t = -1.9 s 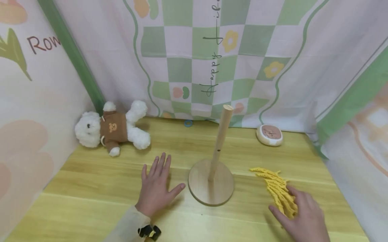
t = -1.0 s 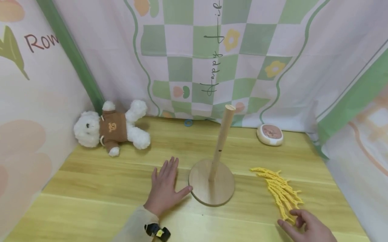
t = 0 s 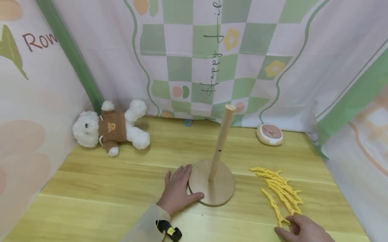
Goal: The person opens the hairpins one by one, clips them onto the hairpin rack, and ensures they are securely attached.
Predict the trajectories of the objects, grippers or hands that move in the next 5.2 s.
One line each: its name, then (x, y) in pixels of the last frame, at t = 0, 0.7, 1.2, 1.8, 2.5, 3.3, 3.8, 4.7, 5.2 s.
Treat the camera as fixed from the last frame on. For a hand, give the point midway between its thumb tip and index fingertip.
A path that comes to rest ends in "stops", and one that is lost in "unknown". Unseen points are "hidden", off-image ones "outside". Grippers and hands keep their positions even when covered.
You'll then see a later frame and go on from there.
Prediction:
yellow branch-shaped hairpin: (274, 205) (264, 202) (252, 198) (245, 192) (237, 188) (233, 186) (230, 185) (228, 183) (228, 181)
right hand: (286, 226) (284, 214) (272, 212) (264, 206) (255, 201) (251, 198) (248, 197) (243, 193) (244, 187)

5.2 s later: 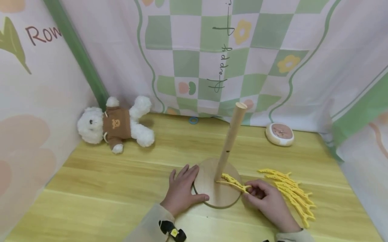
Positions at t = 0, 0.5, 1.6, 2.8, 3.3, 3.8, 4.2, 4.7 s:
yellow branch-shaped hairpin: (235, 183) (234, 181) (231, 180) (229, 179) stops

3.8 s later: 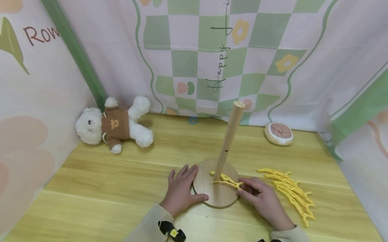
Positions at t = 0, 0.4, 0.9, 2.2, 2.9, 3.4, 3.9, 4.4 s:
right hand: (246, 186) (246, 186) (246, 186) (237, 185) (236, 185) (239, 184) (249, 190) (260, 199)

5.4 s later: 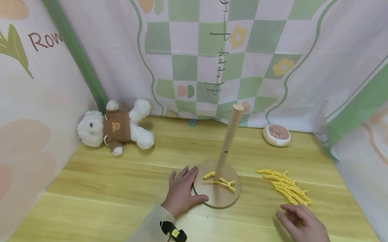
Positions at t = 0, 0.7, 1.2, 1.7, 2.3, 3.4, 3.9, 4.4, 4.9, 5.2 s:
yellow branch-shaped hairpin: (286, 196) (286, 196) (286, 196) (285, 191) (286, 192) (282, 196) (270, 191) (259, 188) (249, 185) (245, 184)
right hand: (286, 211) (288, 208) (289, 205) (303, 203) (309, 202) (303, 205) (292, 203) (282, 200) (274, 198) (268, 197)

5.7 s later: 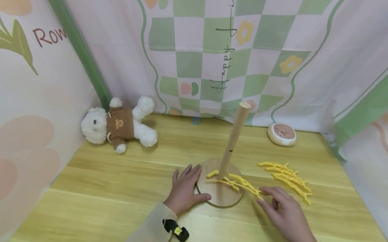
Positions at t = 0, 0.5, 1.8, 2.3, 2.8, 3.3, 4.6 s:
yellow branch-shaped hairpin: (246, 184) (242, 183) (236, 180) (233, 179) stops
right hand: (266, 195) (263, 193) (255, 189) (252, 188) stops

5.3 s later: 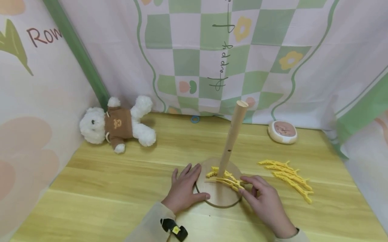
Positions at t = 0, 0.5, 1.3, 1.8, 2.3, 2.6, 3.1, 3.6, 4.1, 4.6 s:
right hand: (247, 184) (247, 184) (243, 183) (243, 183) (242, 182) (243, 181) (245, 182) (256, 182) (272, 184) (291, 187)

